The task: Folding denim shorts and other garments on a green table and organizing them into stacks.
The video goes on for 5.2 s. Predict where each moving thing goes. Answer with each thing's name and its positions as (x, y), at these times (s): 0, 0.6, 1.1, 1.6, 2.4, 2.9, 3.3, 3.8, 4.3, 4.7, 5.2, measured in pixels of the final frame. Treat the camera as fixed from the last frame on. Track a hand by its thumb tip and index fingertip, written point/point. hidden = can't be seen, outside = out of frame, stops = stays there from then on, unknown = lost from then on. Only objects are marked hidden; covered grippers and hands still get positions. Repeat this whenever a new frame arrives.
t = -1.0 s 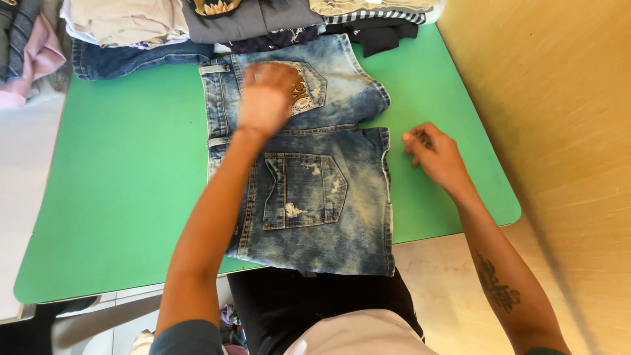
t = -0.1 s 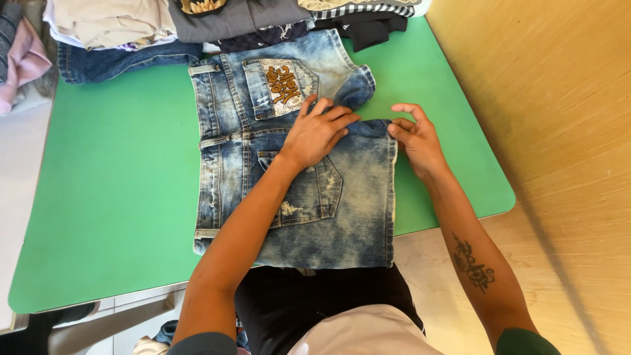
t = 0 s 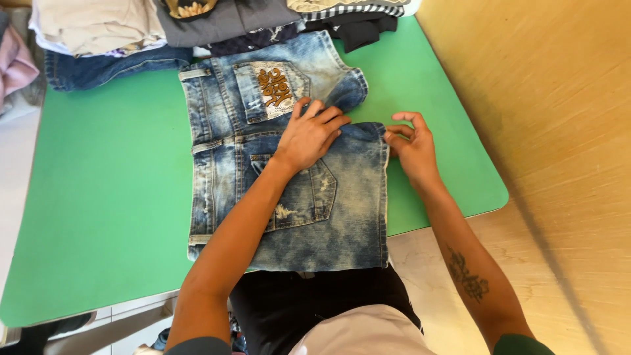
faded blue denim shorts: (289, 155) (294, 155) (292, 154) (288, 155) (292, 155) (293, 156) (293, 156) (293, 164) (287, 156) (285, 128) (282, 132)
left hand: (342, 131)/(347, 122) (339, 128)/(340, 84) (349, 135)/(345, 99) (347, 139)/(345, 104) (346, 138)/(342, 119) (298, 115)/(280, 94) (259, 188)/(258, 156) (237, 279)/(222, 242) (198, 234)/(181, 213) (203, 114)/(195, 115) (202, 118)/(184, 117)
right hand: (387, 136)/(396, 118) (376, 136)/(374, 116) (368, 101)/(376, 99) (356, 89)/(364, 79) (322, 104)/(323, 71) (319, 116)/(322, 93) (326, 116)/(328, 95) (385, 258)/(342, 244) (413, 145)/(414, 138) (310, 75)/(322, 62) (316, 79)/(329, 70)

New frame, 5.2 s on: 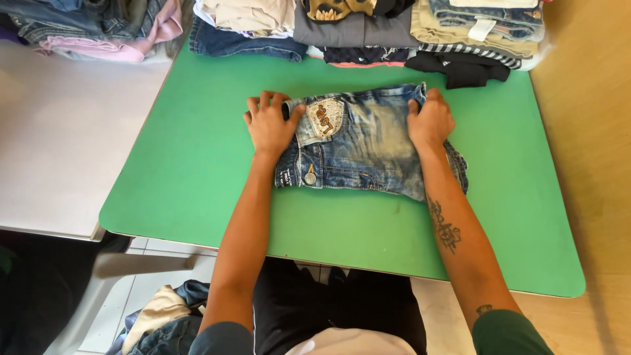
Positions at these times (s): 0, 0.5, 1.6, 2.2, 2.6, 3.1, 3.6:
left hand: (303, 106)/(288, 101) (293, 107)/(286, 103) (379, 152)/(370, 121) (362, 146)/(365, 121) (362, 147)/(364, 120) (362, 154)/(366, 127) (383, 101)/(385, 90)
right hand: (412, 103)/(428, 98) (416, 96)/(427, 85) (386, 132)/(382, 111) (368, 144)/(363, 116) (379, 108)/(372, 87) (427, 111)/(428, 98) (419, 97)/(435, 86)

